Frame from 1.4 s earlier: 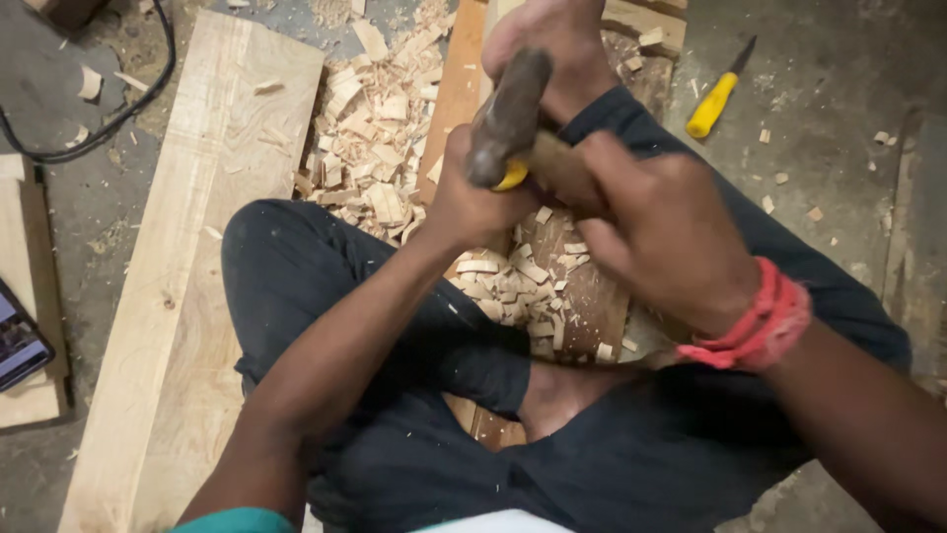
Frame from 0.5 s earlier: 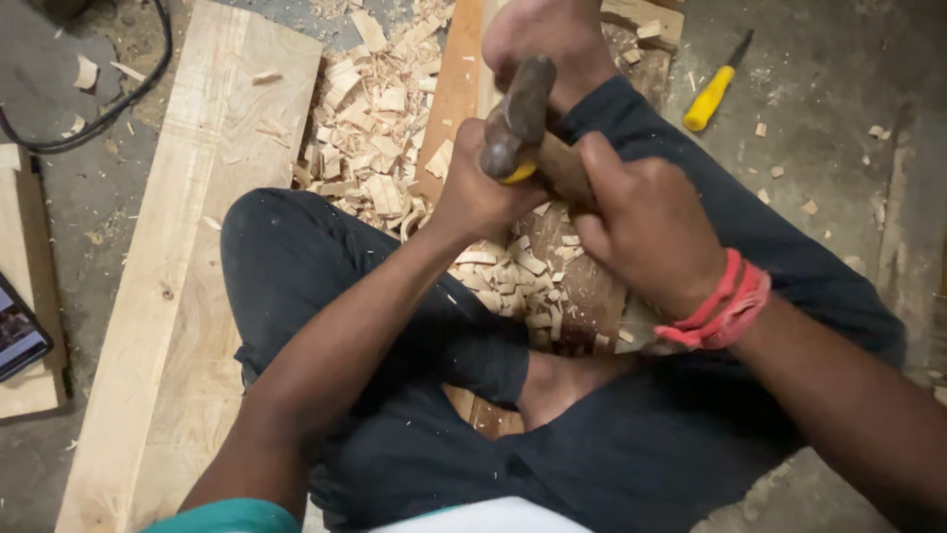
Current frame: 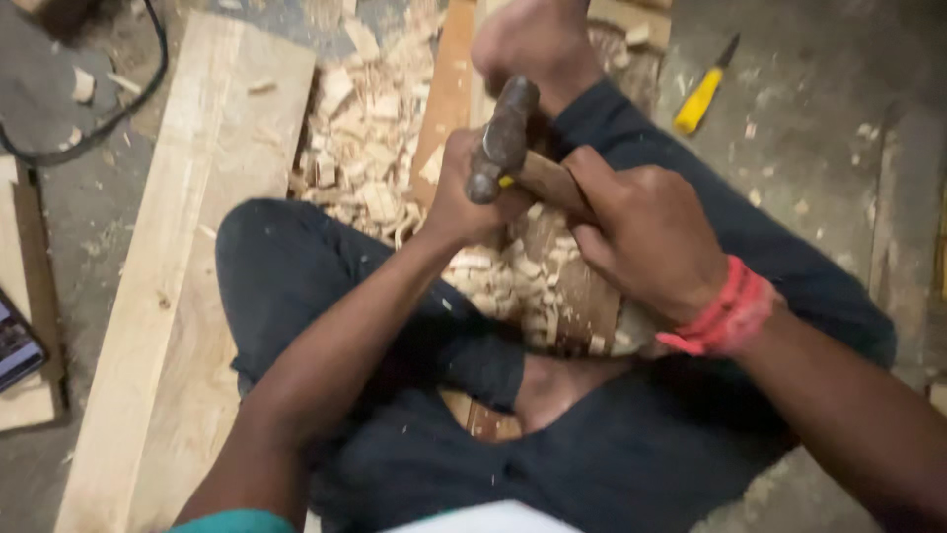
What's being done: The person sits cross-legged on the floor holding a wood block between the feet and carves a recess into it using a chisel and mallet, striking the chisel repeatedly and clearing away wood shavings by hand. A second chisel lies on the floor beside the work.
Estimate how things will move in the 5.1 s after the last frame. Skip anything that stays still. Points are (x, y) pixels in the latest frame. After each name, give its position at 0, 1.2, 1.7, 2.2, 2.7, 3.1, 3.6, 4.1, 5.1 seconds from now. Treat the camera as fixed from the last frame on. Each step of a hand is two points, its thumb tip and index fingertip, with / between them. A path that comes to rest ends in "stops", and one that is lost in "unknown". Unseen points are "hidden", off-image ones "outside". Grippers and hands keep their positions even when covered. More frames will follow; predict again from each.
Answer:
hammer with wooden handle: (547, 178) (690, 175) (664, 174) (564, 150) (576, 161) (588, 270) (547, 331) (542, 343) (534, 331)
wide chisel with yellow handle: (505, 182) (397, 137) (454, 153) (456, 130) (466, 151) (355, 128) (396, 142) (410, 105) (406, 109)
left hand: (521, 190)/(526, 171) (442, 153)/(430, 151) (503, 173)/(473, 167) (514, 178)/(506, 150) (509, 171)/(499, 156) (424, 162)/(397, 116) (428, 171)/(442, 147) (431, 149)/(454, 135) (438, 158)/(441, 139)
right hand: (564, 207)/(569, 163) (630, 212)/(643, 187) (590, 224)/(599, 199) (567, 204)/(558, 150) (578, 204)/(566, 146) (557, 313)/(562, 290) (515, 338)/(525, 303) (496, 291)/(510, 256) (448, 173)/(474, 137)

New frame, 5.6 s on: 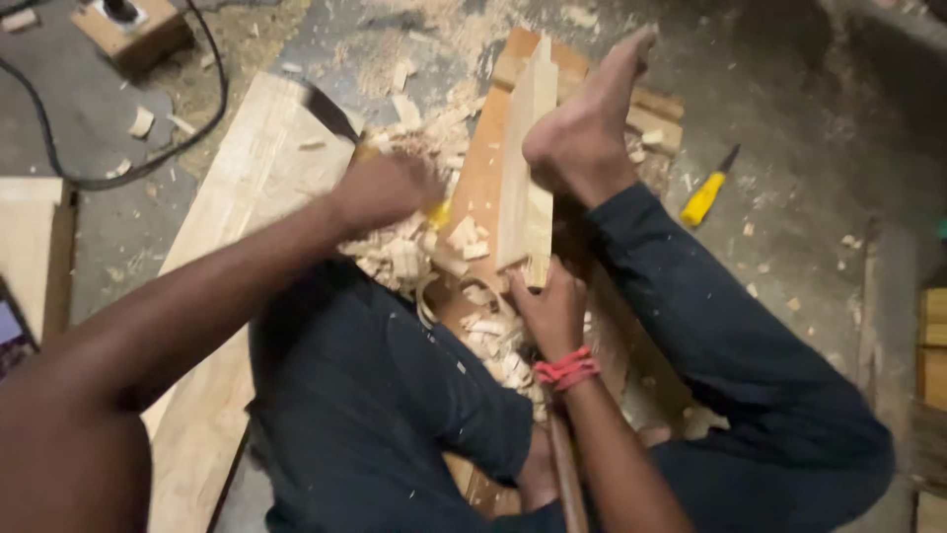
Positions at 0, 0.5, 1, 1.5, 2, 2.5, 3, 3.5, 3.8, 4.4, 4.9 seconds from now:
wide chisel with yellow handle: (377, 160) (454, 153) (561, 264) hidden hidden hidden hidden hidden hidden hidden hidden
left hand: (425, 197)/(431, 191) (510, 168)/(486, 149) (584, 216)/(557, 68) (683, 238)/(671, 95) (750, 318)/(727, 177) (826, 303)/(801, 144) (817, 268)/(812, 100) (854, 269)/(848, 100) (784, 271)/(772, 126) (870, 291)/(894, 118) (894, 294)/outside
right hand: (511, 273)/(528, 263) (504, 292)/(524, 255) (574, 251)/(570, 236) (536, 202)/(536, 198) (547, 221)/(546, 216) (569, 195)/(568, 191) (584, 211)/(581, 208) (594, 204)/(591, 201) (600, 207)/(597, 204) (601, 211)/(597, 208) (617, 227)/(613, 223)

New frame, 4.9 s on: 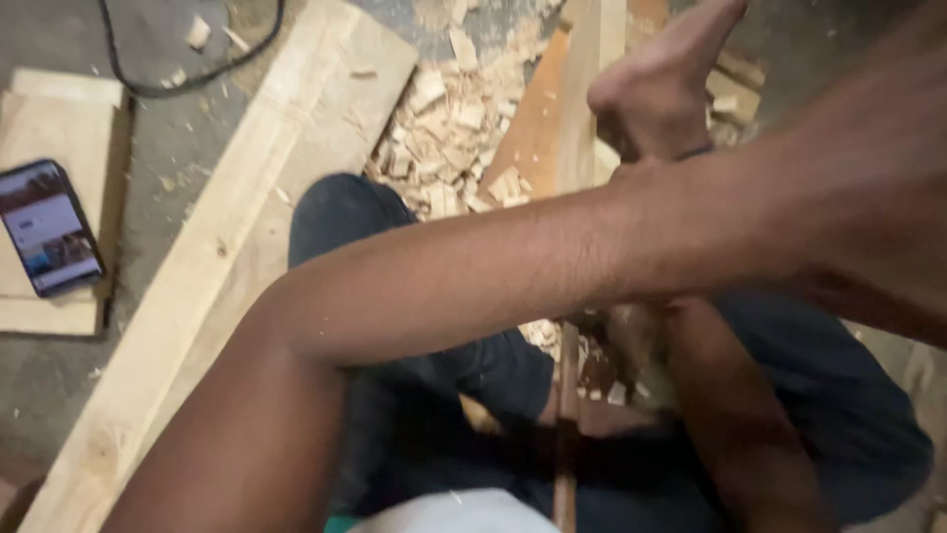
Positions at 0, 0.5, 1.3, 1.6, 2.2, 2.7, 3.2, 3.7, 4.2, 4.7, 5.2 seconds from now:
wide chisel with yellow handle: hidden hidden hidden hidden hidden hidden (733, 205) (805, 285) (743, 324) (651, 218) (556, 188)
pale wood block with cut tenon: (586, 126) (586, 126) (586, 126) (586, 126) (586, 126) (586, 126) (586, 126) (587, 136) (590, 158) (590, 136) (591, 100)
left hand: (928, 279)/outside (942, 273)/outside (834, 254)/(893, 93) (886, 282)/(939, 128) (858, 280)/(909, 143) (906, 269)/outside (800, 163)/outside (609, 237)/(571, 170) (557, 275)/(542, 194) (508, 259)/(516, 222) (551, 4)/outside
right hand: (651, 192)/(647, 189) (659, 196)/(653, 190) (649, 205)/(643, 199) (739, 192)/(724, 180) (648, 199)/(641, 193) (655, 167)/(648, 164) (707, 181)/(695, 173) (828, 270)/(825, 262) (755, 318)/(750, 306) (669, 200)/(678, 204) (541, 172)/(562, 153)

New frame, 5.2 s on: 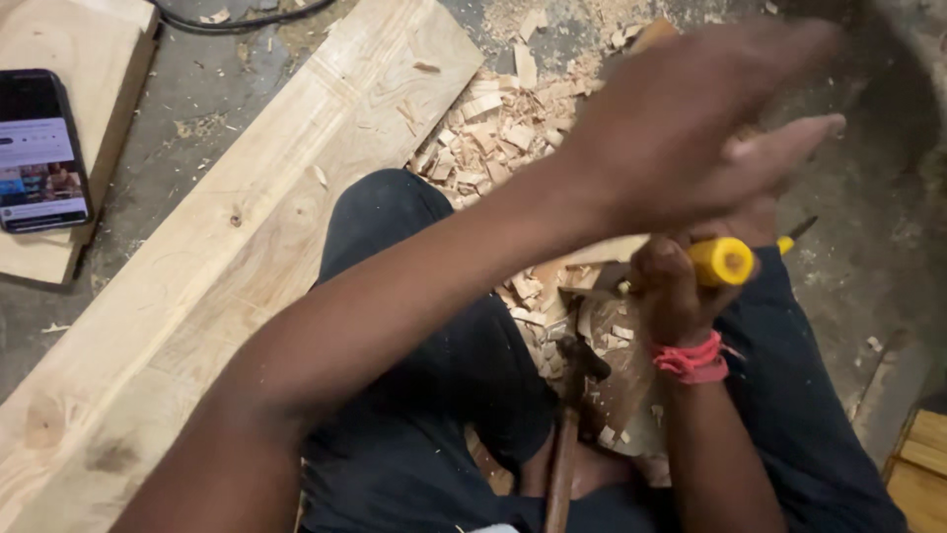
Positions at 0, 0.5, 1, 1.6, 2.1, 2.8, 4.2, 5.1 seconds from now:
wide chisel with yellow handle: (673, 269) hidden hidden hidden hidden (686, 289) (689, 290) (659, 288)
left hand: (785, 143)/(781, 85) (856, 299)/(935, 232) (915, 344)/outside (873, 345)/(914, 204) (890, 352)/(946, 216) (892, 264)/(911, 132) (580, 273)/(570, 274) (568, 215)/(563, 209)
right hand: (662, 251)/(686, 239) (663, 239)/(691, 225) (666, 249)/(691, 235) (669, 249)/(691, 237) (666, 246)/(687, 237) (679, 249)/(698, 245) (699, 266)/(710, 261) (652, 261)/(665, 262)

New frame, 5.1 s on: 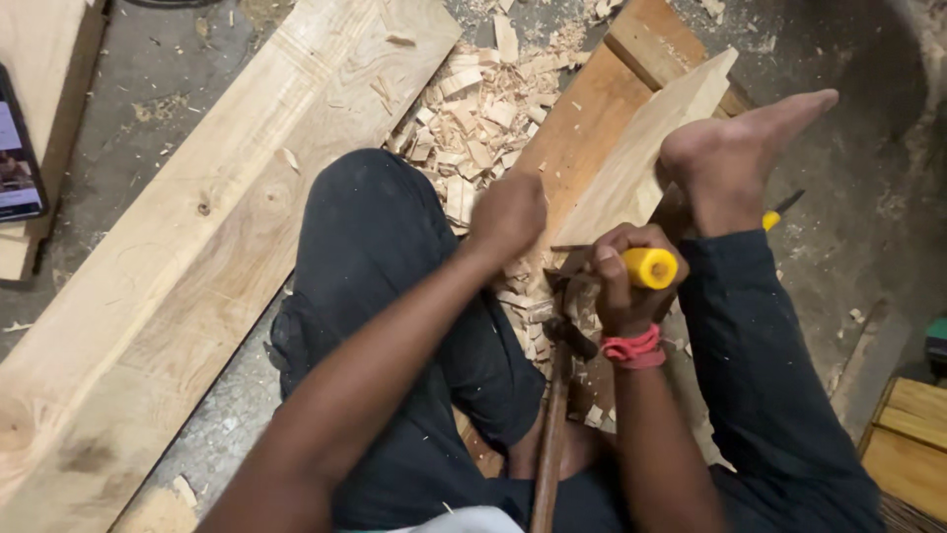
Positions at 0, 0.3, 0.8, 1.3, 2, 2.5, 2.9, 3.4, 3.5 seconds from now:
wide chisel with yellow handle: (621, 271) (586, 301) (573, 300) (565, 312) (638, 313) (647, 255) hidden hidden hidden
left hand: (537, 201)/(533, 195) (530, 210)/(517, 189) (711, 456)/(718, 369) (686, 444)/(671, 341) (681, 512)/(682, 462) (830, 453)/(872, 418) (870, 289)/(902, 258) unknown
right hand: (614, 245)/(627, 245) (573, 296)/(582, 295) (560, 314)/(577, 309) (687, 418)/(654, 313) (650, 333)/(658, 307) (666, 230)/(676, 234) (669, 209)/(675, 215) (661, 214)/(667, 219) (651, 218)/(657, 224)

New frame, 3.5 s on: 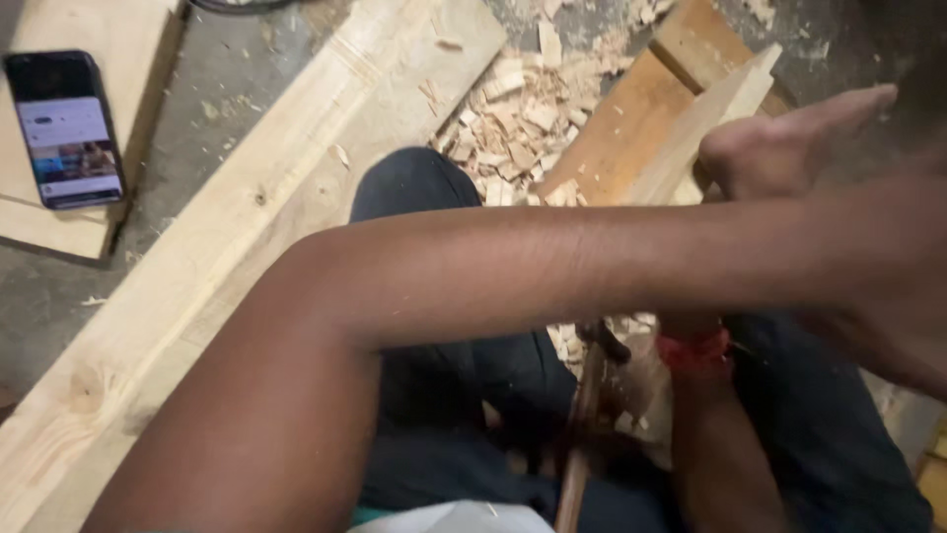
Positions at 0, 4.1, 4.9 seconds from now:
left hand: (908, 331)/outside outside (915, 433)/outside
right hand: (685, 216)/(692, 221) (707, 262)/(707, 278) (696, 263)/(694, 281)

